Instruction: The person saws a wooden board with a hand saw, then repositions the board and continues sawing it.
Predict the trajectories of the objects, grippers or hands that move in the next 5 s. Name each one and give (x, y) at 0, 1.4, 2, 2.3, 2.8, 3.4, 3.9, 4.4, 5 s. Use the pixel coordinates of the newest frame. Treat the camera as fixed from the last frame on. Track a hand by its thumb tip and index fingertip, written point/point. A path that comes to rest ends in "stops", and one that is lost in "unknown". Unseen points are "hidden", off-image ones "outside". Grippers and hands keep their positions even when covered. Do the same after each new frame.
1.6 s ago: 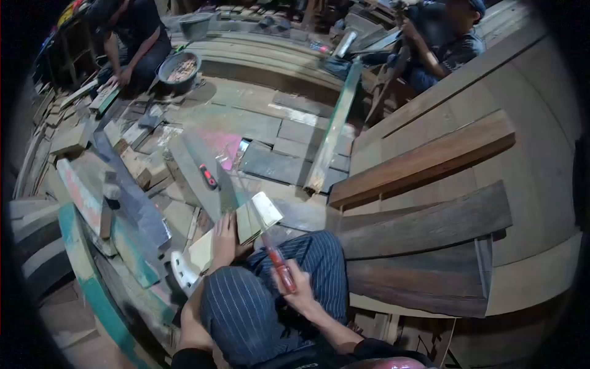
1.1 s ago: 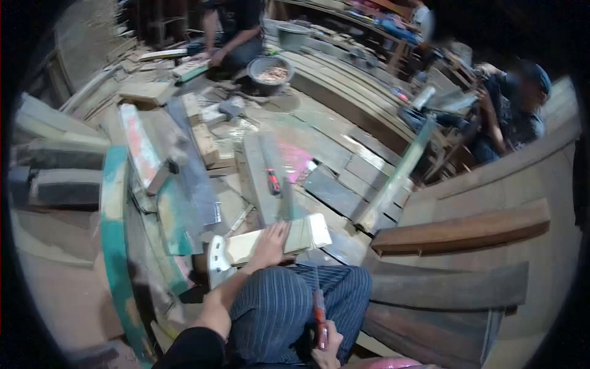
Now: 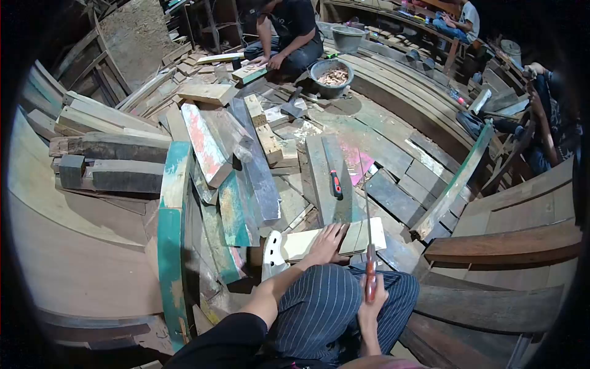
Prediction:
hand saw with reddish-brown handle: (370, 235) (369, 249) (365, 278) (368, 247) (368, 249) (370, 269) (366, 279) (371, 243) (369, 241)
right hand: (364, 277)/(368, 282) (359, 287)/(365, 288) (352, 326)/(360, 314) (352, 297)/(365, 288) (354, 292)/(363, 291) (355, 314)/(364, 313) (349, 331)/(357, 325) (358, 281)/(368, 276) (353, 285)/(365, 275)

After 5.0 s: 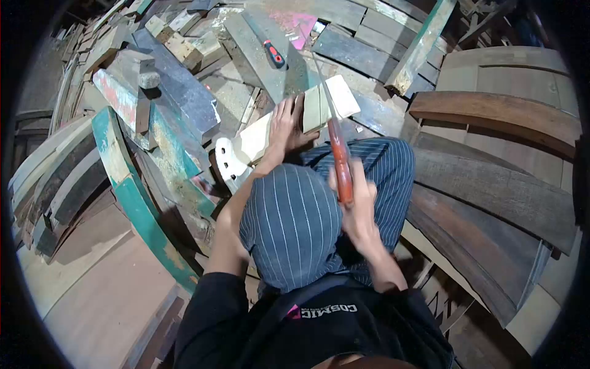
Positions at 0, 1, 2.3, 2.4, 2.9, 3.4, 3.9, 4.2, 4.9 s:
hand saw with reddish-brown handle: (332, 113) (346, 131) (342, 118) (329, 92) (348, 141) (353, 174) (342, 129) (341, 133) (327, 94)
right hand: (331, 178)/(342, 161) (348, 197)/(360, 181) (344, 161)/(349, 156) (330, 132)/(338, 132) (345, 198)/(352, 186) (347, 257)/(353, 237) (343, 191)/(347, 170) (338, 198)/(341, 179) (331, 138)/(337, 134)

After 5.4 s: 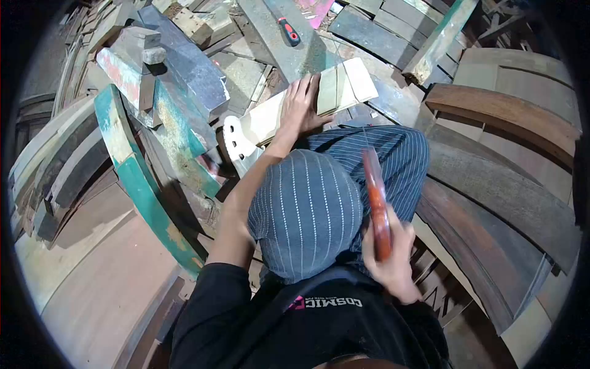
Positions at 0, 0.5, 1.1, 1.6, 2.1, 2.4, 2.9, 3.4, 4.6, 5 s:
hand saw with reddish-brown handle: (368, 149) (379, 161) (374, 157) (361, 105) (345, 69) (375, 156) (362, 114) (344, 62) (348, 65) (368, 153)
right hand: (363, 228)/(371, 202) (378, 257)/(384, 238) (373, 245)/(379, 226) (358, 173)/(366, 158) (342, 134)/(350, 123) (369, 251)/(373, 233) (360, 196)/(366, 179) (342, 108)/(347, 107) (347, 116)/(353, 109) (368, 231)/(366, 209)

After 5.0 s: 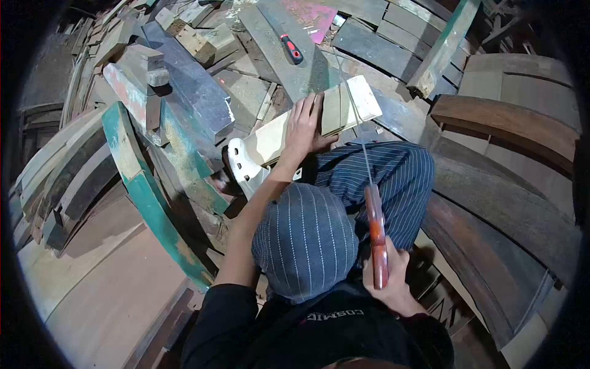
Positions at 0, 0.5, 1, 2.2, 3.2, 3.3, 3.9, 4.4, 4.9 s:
hand saw with reddish-brown handle: (370, 177) (364, 168) (355, 113) (389, 171) (431, 119) (451, 96) (421, 140) (364, 146) (367, 168)
right hand: (369, 254)/(367, 234) (364, 252)/(366, 231) (350, 172)/(359, 153) (399, 248)/(403, 244) (514, 151)/(486, 146) (546, 150)/(516, 126) (417, 214)/(429, 216) (364, 215)/(375, 218) (369, 241)/(380, 240)

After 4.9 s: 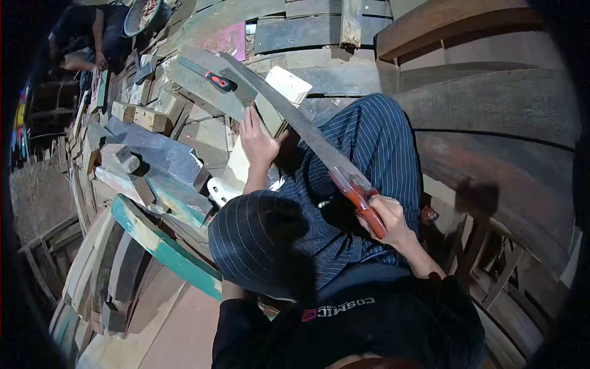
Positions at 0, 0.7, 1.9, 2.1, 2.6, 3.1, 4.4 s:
hand saw with reddish-brown handle: (318, 148) (298, 125) (286, 107) (306, 127) (262, 101) (312, 137) (286, 122)
pale cream wooden board: (263, 129) (260, 129) (252, 125) (251, 125) (251, 124) (252, 122) (268, 137)
left hand: (287, 132)/(253, 105) (286, 132)/(252, 105) (278, 125)/(242, 101) (275, 126)/(241, 102) (275, 124)/(241, 101) (277, 126)/(240, 104) (294, 143)/(265, 109)
right hand: (357, 216)/(366, 210) (339, 185)/(345, 178) (326, 157)/(326, 150) (355, 189)/(358, 181) (295, 148)/(297, 139) (355, 198)/(354, 188) (310, 177)/(310, 170)

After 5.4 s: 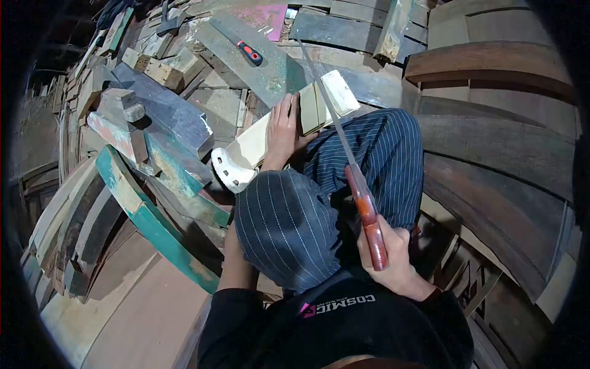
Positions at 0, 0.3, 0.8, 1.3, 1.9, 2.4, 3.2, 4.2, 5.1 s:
hand saw with reddish-brown handle: (348, 155) (323, 90) (337, 115) (341, 114) (324, 130) (330, 121) (341, 139) (333, 126) (336, 125)
right hand: (359, 235)/(363, 215) (326, 139)/(332, 128) (335, 168)/(345, 146) (379, 164)/(378, 138) (344, 208)/(345, 181) (343, 211)/(350, 197) (342, 202)/(350, 195) (340, 179)/(350, 183) (342, 180)/(346, 179)

